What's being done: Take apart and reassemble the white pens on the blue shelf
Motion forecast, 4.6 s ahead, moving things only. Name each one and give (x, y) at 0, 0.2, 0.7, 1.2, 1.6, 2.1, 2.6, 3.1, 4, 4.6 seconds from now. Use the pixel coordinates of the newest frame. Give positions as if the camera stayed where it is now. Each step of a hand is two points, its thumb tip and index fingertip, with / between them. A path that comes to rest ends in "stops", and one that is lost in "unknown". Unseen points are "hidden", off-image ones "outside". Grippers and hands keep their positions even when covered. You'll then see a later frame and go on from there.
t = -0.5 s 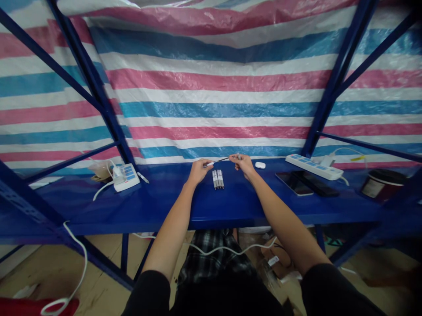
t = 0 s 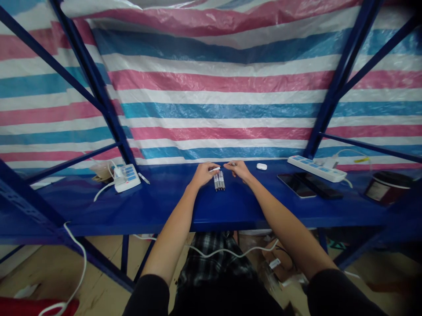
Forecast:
white pen: (216, 169) (216, 169) (215, 169) (212, 167) (213, 168) (220, 170) (218, 170) (217, 170) (203, 170) (200, 174)
left hand: (219, 171)/(220, 167) (218, 170)/(220, 167) (217, 170)/(219, 168) (214, 169)/(216, 166) (215, 170)/(217, 167) (219, 172)/(221, 171) (219, 172)/(220, 169) (219, 172)/(220, 170) (193, 152)/(199, 161) (193, 155)/(201, 163)

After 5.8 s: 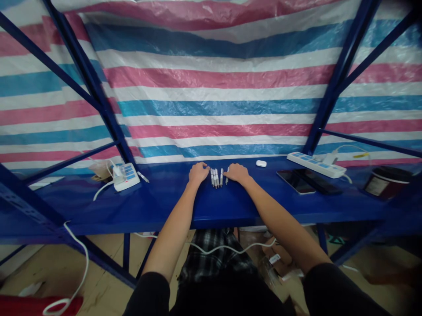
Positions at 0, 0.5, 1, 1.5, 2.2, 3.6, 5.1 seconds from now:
white pen: hidden (221, 163) (220, 165) (218, 164) (216, 165) (209, 164) (210, 163)
left hand: (209, 168)/(207, 167) (220, 166)/(222, 160) (219, 166)/(220, 166) (218, 166)/(220, 164) (217, 167)/(220, 165) (212, 165)/(212, 166) (211, 166)/(216, 162)

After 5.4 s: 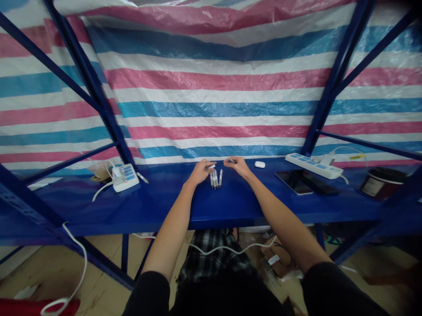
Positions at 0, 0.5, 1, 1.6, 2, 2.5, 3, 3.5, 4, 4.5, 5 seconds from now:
white pen: (212, 167) (214, 168) (209, 166) (210, 166) (215, 166) (216, 168) (215, 169) (214, 168) (214, 167) (196, 169) (197, 172)
left hand: (214, 169)/(217, 163) (216, 169)/(218, 166) (212, 167)/(214, 165) (213, 168)/(215, 165) (217, 169)/(218, 166) (218, 170)/(219, 168) (219, 171)/(218, 167) (218, 171)/(218, 168) (218, 168)/(216, 163) (184, 154)/(189, 160) (191, 152)/(197, 159)
right hand: (224, 164)/(224, 163) (222, 166)/(223, 165) (229, 160)/(229, 159) (226, 163)/(225, 162) (221, 167)/(220, 165) (221, 168)/(220, 168) (219, 168)/(220, 170) (219, 169)/(221, 170) (219, 169)/(220, 171) (217, 160)/(215, 168) (219, 160)/(218, 168)

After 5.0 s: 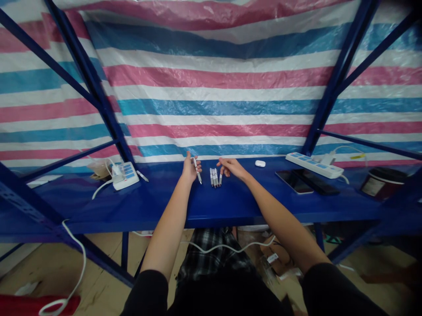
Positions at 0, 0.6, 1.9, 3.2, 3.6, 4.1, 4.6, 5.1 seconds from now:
white pen: (197, 170) (208, 177) stops
white pen: (221, 176) (223, 177) (218, 165) (216, 166) (215, 166) (215, 166) (211, 165) (209, 164)
left hand: (191, 151)/(197, 158) (208, 166)/(206, 165) (219, 167)/(220, 166) (217, 168)/(220, 165) (217, 169)/(219, 166) (217, 168)/(219, 166) (214, 167)/(215, 166) (213, 166)/(213, 166)
right hand: (219, 159)/(218, 167) (220, 175)/(225, 176) (220, 164)/(221, 167) (219, 166)/(220, 163) (218, 167)/(219, 165) (219, 166)/(220, 165) (223, 167)/(222, 162) (229, 158)/(228, 159)

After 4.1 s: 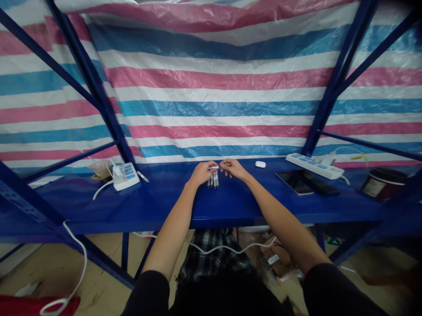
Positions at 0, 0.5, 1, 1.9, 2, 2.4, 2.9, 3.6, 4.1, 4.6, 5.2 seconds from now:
right hand: (219, 166)/(220, 166) (223, 168)/(222, 163) (229, 158)/(228, 159) (227, 160)/(228, 161) (228, 160)/(230, 160) (229, 159)/(229, 160) (228, 160)/(228, 161) (222, 163)/(223, 164) (226, 159)/(225, 160) (226, 164)/(227, 161) (226, 166)/(226, 163)

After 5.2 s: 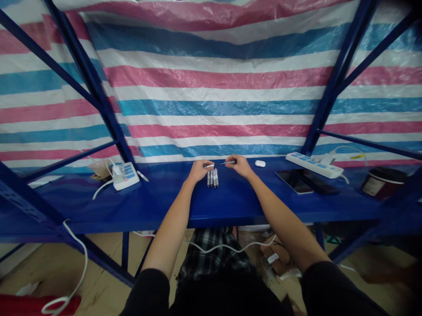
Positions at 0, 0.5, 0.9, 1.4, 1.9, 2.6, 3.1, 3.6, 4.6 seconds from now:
white pen: (210, 166) (217, 167) (215, 167) (215, 167) (215, 168) (215, 168) (215, 167) (214, 167) (193, 163)
left hand: (213, 168)/(215, 165) (219, 169)/(219, 168) (218, 169)/(218, 166) (218, 169)/(218, 166) (218, 170)/(218, 167) (219, 170)/(218, 167) (218, 169)/(217, 167) (218, 169)/(216, 166) (183, 148)/(192, 156)
right hand: (225, 166)/(226, 162) (219, 170)/(219, 166) (219, 167)/(219, 168) (218, 167)/(220, 170) (219, 166)/(221, 172) (218, 168)/(219, 170) (219, 169)/(219, 169) (219, 166)/(220, 171) (217, 159)/(214, 166)

